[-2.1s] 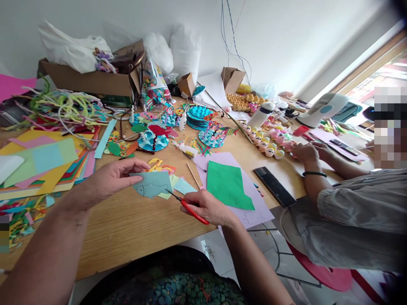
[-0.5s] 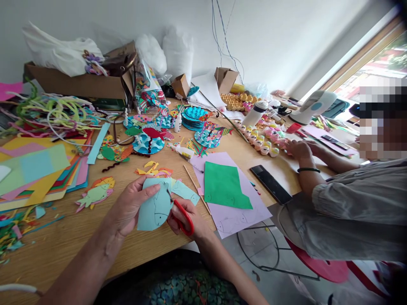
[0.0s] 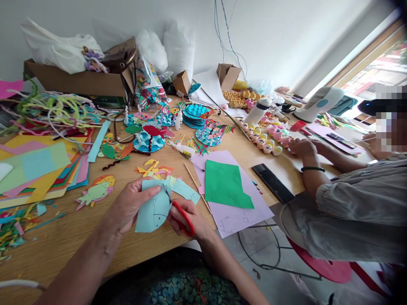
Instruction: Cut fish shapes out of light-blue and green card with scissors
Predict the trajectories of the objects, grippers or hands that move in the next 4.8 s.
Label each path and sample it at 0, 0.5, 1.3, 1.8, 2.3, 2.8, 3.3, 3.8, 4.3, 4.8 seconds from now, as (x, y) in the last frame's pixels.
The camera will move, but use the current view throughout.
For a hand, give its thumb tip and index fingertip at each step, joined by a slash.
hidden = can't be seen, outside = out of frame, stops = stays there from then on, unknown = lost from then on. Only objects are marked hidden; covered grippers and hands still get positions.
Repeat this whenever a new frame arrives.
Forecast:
light-blue card with fish outline: (153, 208) (152, 209) (154, 209) (153, 211) (154, 212) (156, 211) (157, 211) (156, 211) (152, 213) (152, 216)
left hand: (166, 188)/(163, 187) (167, 190)/(159, 192) (170, 189)/(161, 193) (169, 192)/(161, 194) (170, 192)/(162, 194) (170, 191)/(164, 194) (171, 192)/(164, 195) (169, 192)/(165, 195) (168, 195)/(165, 196) (169, 198)/(167, 199)
right hand: (169, 207)/(173, 222) (171, 211)/(174, 225) (168, 213)/(179, 223) (172, 213)/(176, 226) (172, 214)/(178, 226) (171, 211)/(179, 225) (171, 211)/(179, 226) (170, 213)/(180, 229) (169, 216)/(178, 228) (166, 216)/(177, 227)

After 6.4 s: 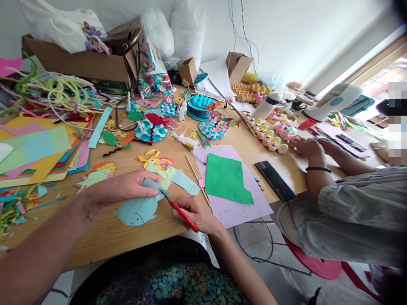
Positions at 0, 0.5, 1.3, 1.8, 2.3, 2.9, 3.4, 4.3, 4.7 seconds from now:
red-handled scissors: (180, 211) (182, 209) (176, 177) (185, 162) (171, 200) (166, 203) (170, 202) (176, 200) (177, 200)
light-blue card with fish outline: (139, 208) (140, 202) (143, 194) (146, 161) (124, 158) (129, 160) (136, 162) (148, 165) (148, 165)
right hand: (168, 209)/(183, 219) (171, 207)/(186, 215) (158, 186)/(170, 180) (165, 165)/(175, 165) (159, 190)/(164, 206) (155, 197)/(159, 209) (158, 197)/(162, 209) (167, 190)/(167, 204) (167, 190)/(169, 206)

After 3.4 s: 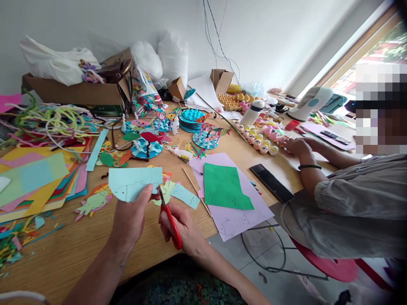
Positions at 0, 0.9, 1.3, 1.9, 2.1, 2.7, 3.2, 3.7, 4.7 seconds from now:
red-handled scissors: (170, 218) (176, 215) (176, 215) (177, 216) (178, 216) (177, 216) (177, 216) (178, 218) (178, 221)
light-blue card with fish outline: (135, 182) (146, 184) (146, 183) (146, 183) (146, 183) (147, 182) (148, 182) (148, 182) (154, 179)
left hand: (155, 184)/(155, 187) (163, 187)/(161, 183) (163, 187)/(160, 183) (164, 188)/(159, 184) (164, 189)/(159, 185) (165, 188)/(161, 186) (166, 190)/(160, 184) (166, 190)/(163, 185) (165, 195)/(165, 194)
right hand: (158, 214)/(163, 226) (166, 206)/(168, 221) (166, 206)/(170, 223) (166, 209)/(173, 224) (165, 210)/(173, 225) (165, 212)/(173, 225) (168, 211)/(171, 224) (165, 212)/(174, 225) (165, 217)/(175, 228)

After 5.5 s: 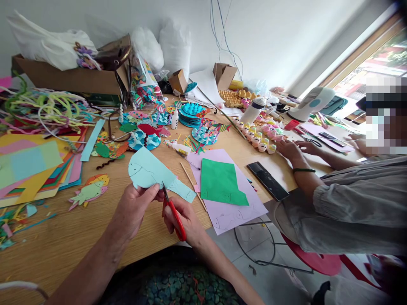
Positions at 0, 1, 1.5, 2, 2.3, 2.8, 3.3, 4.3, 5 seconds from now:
left hand: (162, 186)/(162, 188) (161, 188)/(161, 189) (159, 189)/(160, 193) (157, 188)/(159, 193) (156, 187)/(158, 193) (155, 184)/(156, 189) (157, 185)/(158, 190) (156, 183)/(152, 189) (160, 186)/(155, 193)
right hand: (163, 204)/(169, 220) (161, 209)/(173, 222) (163, 208)/(173, 222) (159, 212)/(173, 222) stops

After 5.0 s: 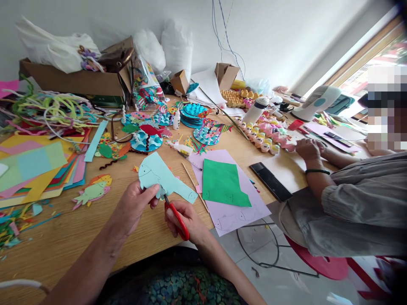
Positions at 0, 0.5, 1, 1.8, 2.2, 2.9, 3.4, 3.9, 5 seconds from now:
light-blue card with fish outline: (156, 175) (156, 174) (156, 175) (158, 176) (158, 177) (159, 178) (157, 179) (158, 180) (161, 182)

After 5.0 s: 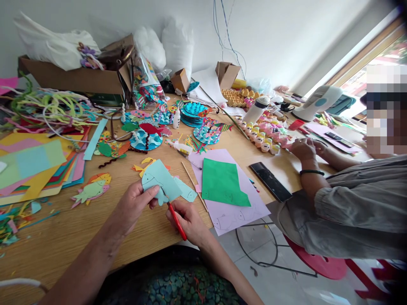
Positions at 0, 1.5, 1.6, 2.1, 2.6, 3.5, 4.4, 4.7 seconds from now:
light-blue card with fish outline: (160, 180) (160, 188) (161, 186) (161, 189) (160, 190) (164, 191) stops
left hand: (161, 188)/(158, 196) (163, 190)/(160, 185) (164, 190)/(159, 187) (164, 192)/(161, 191) (167, 190)/(163, 190) (172, 190)/(168, 191) stops
right hand: (163, 211)/(175, 222) (172, 208)/(167, 223) (172, 207)/(166, 222) (170, 208)/(166, 221) (170, 208)/(165, 224) (170, 211)/(166, 222) (171, 210)/(170, 224) (171, 211)/(172, 227)

